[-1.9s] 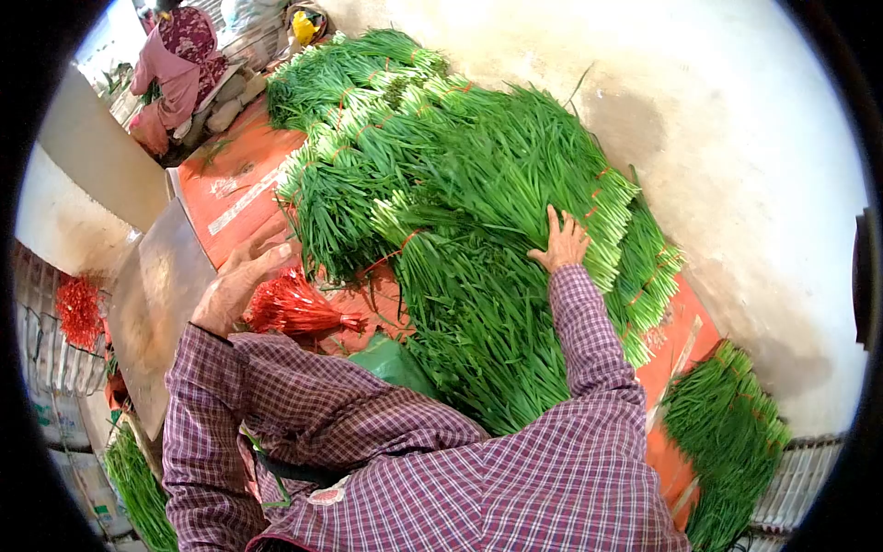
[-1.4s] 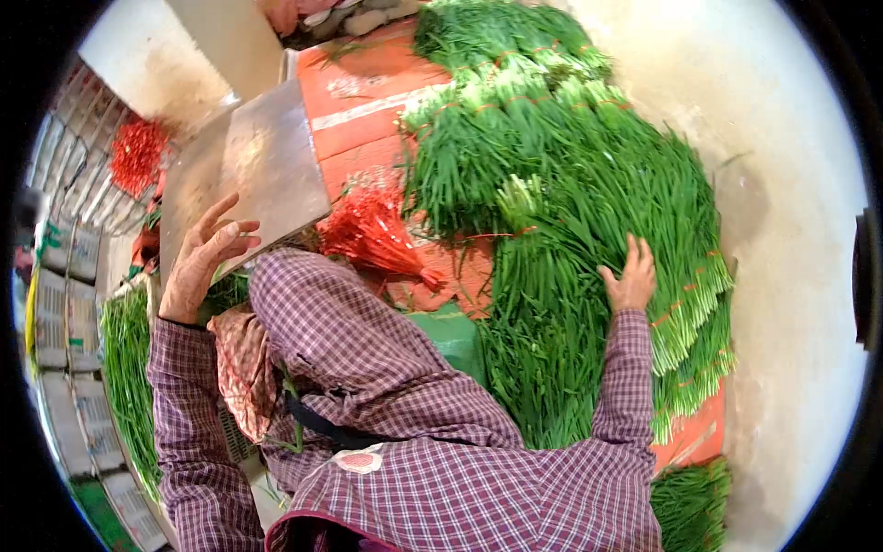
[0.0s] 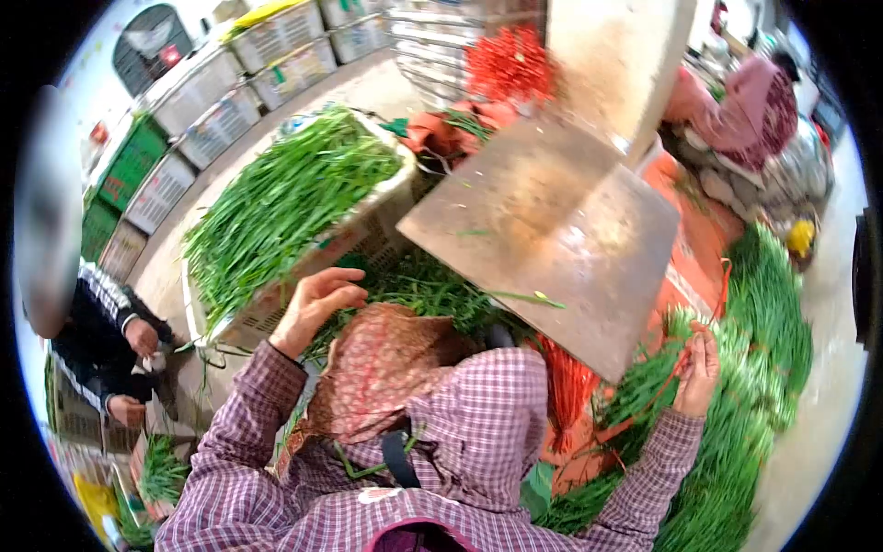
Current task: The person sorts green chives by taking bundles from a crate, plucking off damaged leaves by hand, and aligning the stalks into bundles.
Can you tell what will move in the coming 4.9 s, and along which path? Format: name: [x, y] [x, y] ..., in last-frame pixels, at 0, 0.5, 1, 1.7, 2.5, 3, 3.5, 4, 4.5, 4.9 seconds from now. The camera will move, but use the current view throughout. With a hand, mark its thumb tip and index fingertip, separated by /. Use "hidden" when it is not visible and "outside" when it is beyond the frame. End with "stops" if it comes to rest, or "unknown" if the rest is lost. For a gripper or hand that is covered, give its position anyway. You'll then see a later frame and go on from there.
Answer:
bunch of green chives: hidden [291, 155] [291, 155] [317, 140] [307, 132] [294, 130] [285, 131] [273, 134] [272, 139] [284, 93]
red plastic tie strip: [694, 345] [584, 259] hidden hidden hidden [591, 265] stops
left hand: [354, 290]/[362, 276] [256, 220]/[267, 213] [327, 144]/[303, 119] [329, 138]/[317, 129] [307, 140]/[300, 126] [288, 138]/[283, 127] [284, 149]/[281, 131] [273, 149]/[277, 117] [282, 153]/[270, 121] [269, 207]/[248, 174]
right hand: [698, 336]/[694, 322] [603, 252]/[609, 245] [487, 187]/[491, 187] [452, 189]/[453, 190] [411, 157]/[411, 147] [326, 132]/[345, 97] [286, 121]/[313, 93] [258, 142]/[286, 93] [259, 128]/[269, 106] [271, 35]/[289, 11]

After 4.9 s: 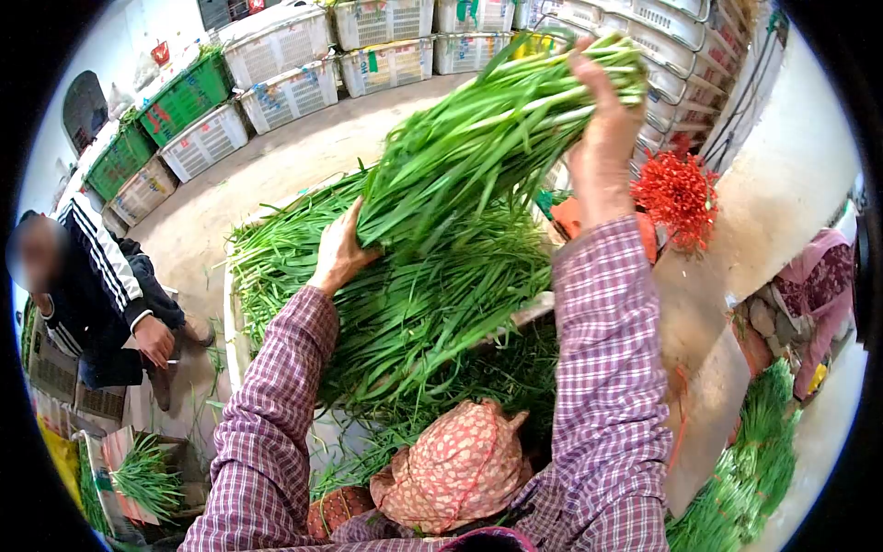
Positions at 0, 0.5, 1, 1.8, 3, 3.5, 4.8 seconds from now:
bunch of green chives: [490, 135] [771, 344] outside [441, 458] [400, 440] [399, 448] [406, 450]
left hand: [378, 256]/[359, 199] [263, 226]/[263, 198] outside/[600, 401] [427, 443]/[440, 432] [395, 524]/[413, 471] [392, 531]/[403, 480] [391, 526]/[394, 486]

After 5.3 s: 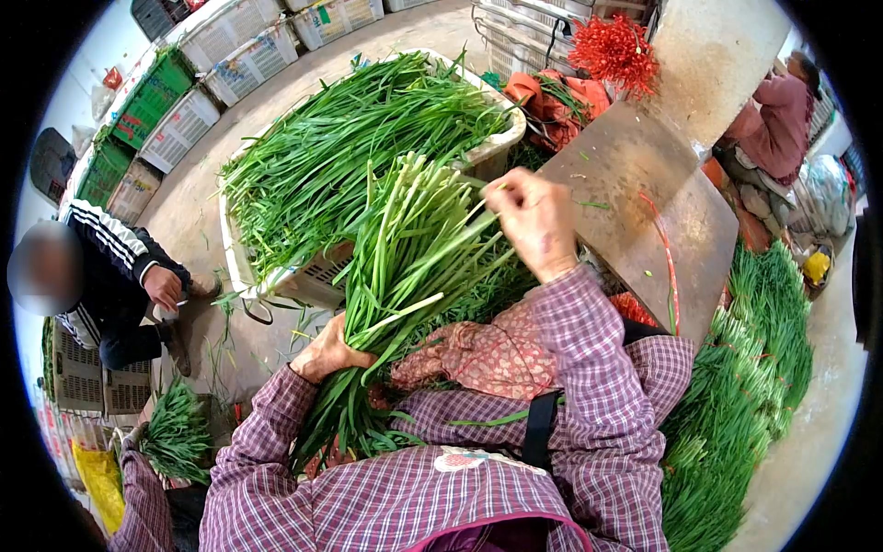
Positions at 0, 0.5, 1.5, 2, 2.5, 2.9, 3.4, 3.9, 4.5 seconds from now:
bunch of green chives: [386, 287] [377, 292] [382, 295] [360, 292] [357, 288] [354, 289] [351, 293] [335, 292] [333, 294]
left hand: [374, 361]/[374, 318] [365, 366]/[366, 327] [366, 374]/[367, 332] [356, 376]/[356, 326] [353, 368]/[360, 322] [346, 367]/[357, 318] [344, 373]/[355, 326] [324, 369]/[347, 338] [325, 372]/[348, 349]
right hand: [496, 186]/[497, 185] [459, 211]/[473, 195] [535, 160]/[544, 153] [449, 251]/[453, 241] [440, 257]/[458, 253] [533, 194]/[543, 197] [459, 227]/[463, 225] [542, 229]/[549, 217] [501, 205]/[504, 202]

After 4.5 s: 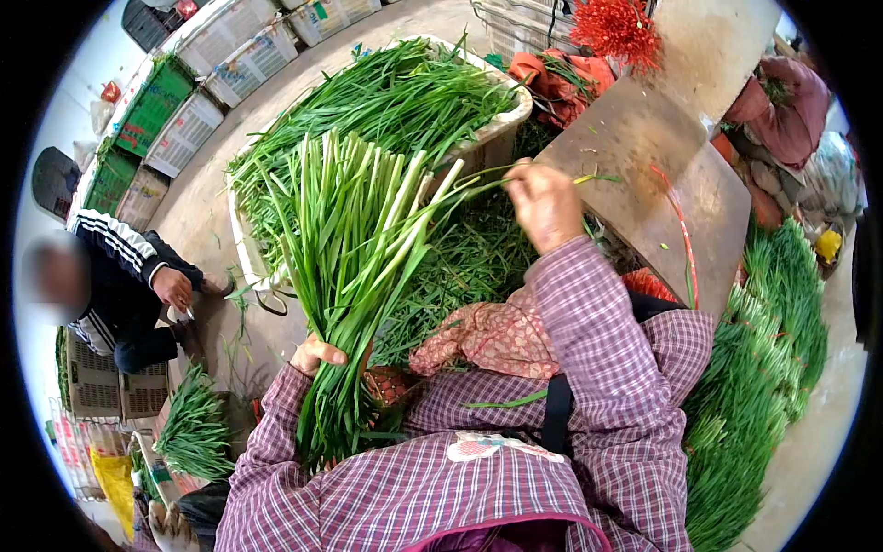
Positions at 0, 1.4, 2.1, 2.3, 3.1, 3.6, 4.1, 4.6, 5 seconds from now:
bunch of green chives: [345, 279] [335, 281] [322, 286] [324, 284] [330, 287] [355, 273] [369, 271] [356, 259] [355, 249]
left hand: [340, 358]/[363, 335] [324, 364]/[361, 341] [308, 367]/[350, 349] [308, 363]/[348, 358] [313, 368]/[358, 344] [351, 365]/[360, 312] [364, 368]/[372, 303] [338, 323]/[332, 260] [324, 299]/[320, 227]
right hand: [512, 179]/[515, 176] [404, 255]/[432, 188] [561, 170]/[576, 165] [445, 234]/[465, 190] [515, 149]/[505, 143] [496, 153]/[493, 138] [418, 191]/[421, 174] [516, 136]/[516, 112] [450, 226]/[431, 148]

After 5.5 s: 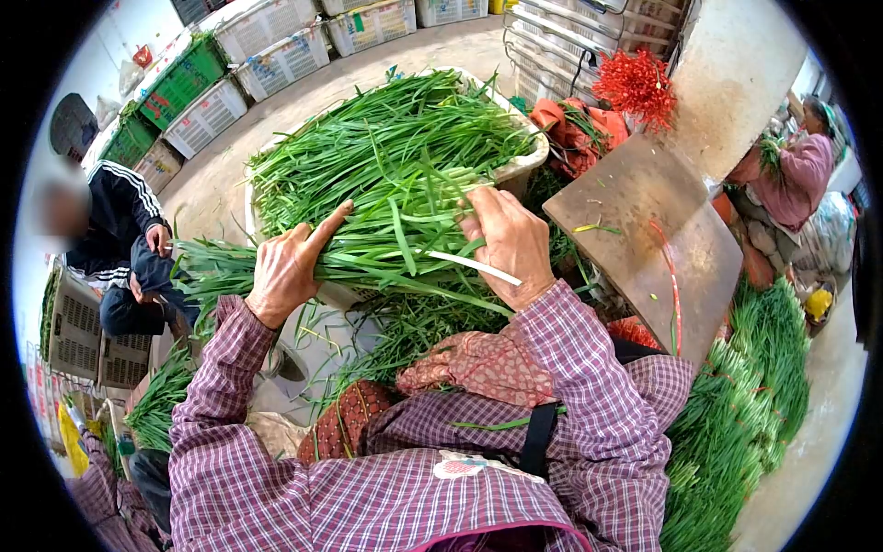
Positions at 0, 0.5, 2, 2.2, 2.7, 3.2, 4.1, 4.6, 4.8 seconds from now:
bunch of green chives: [356, 246] [340, 238] [346, 252] [354, 253] [345, 243] [346, 243] [359, 256] [357, 264] [361, 266]
left hand: [318, 260]/[347, 201] [302, 256]/[305, 201] [299, 260]/[313, 214] [306, 255]/[330, 212] [296, 257]/[311, 205] [304, 254]/[314, 203] [313, 261]/[327, 216] [309, 266]/[334, 225] [321, 268]/[341, 224]
right hand: [469, 222]/[474, 208] [569, 222]/[581, 218] [532, 220]/[533, 226] [463, 216]/[481, 222] [556, 228]/[563, 224] [473, 244]/[477, 239] [469, 210]/[476, 200] [517, 210]/[516, 203] [446, 221]/[448, 220]

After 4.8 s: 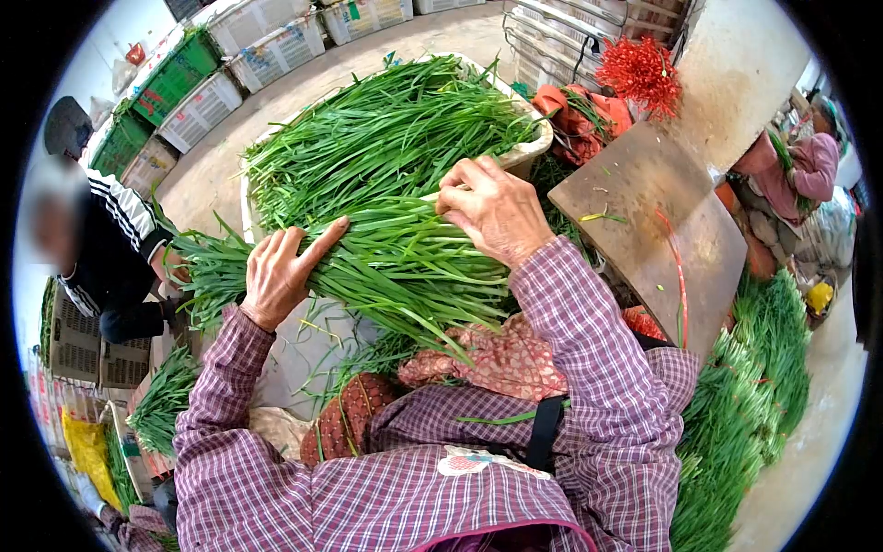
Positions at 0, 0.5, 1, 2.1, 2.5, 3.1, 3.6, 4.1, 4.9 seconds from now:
bunch of green chives: [362, 259] [349, 255] [353, 252] [347, 248] [346, 248] [339, 242] [349, 244] [343, 239] [338, 231]
left hand: [320, 263]/[339, 217] [300, 261]/[321, 216] [306, 253]/[331, 209] [298, 257]/[311, 207] [295, 260]/[313, 206] [290, 256]/[302, 203] [305, 255]/[318, 203] [299, 256]/[309, 202] [298, 250]/[307, 195]
right hand: [450, 212]/[453, 211] [592, 219]/[593, 220] [446, 240]/[452, 233] [487, 223]/[493, 214] [490, 222]/[497, 218] [537, 214]/[544, 209] [453, 236]/[453, 226] [535, 196]/[542, 198] [438, 255]/[440, 244]

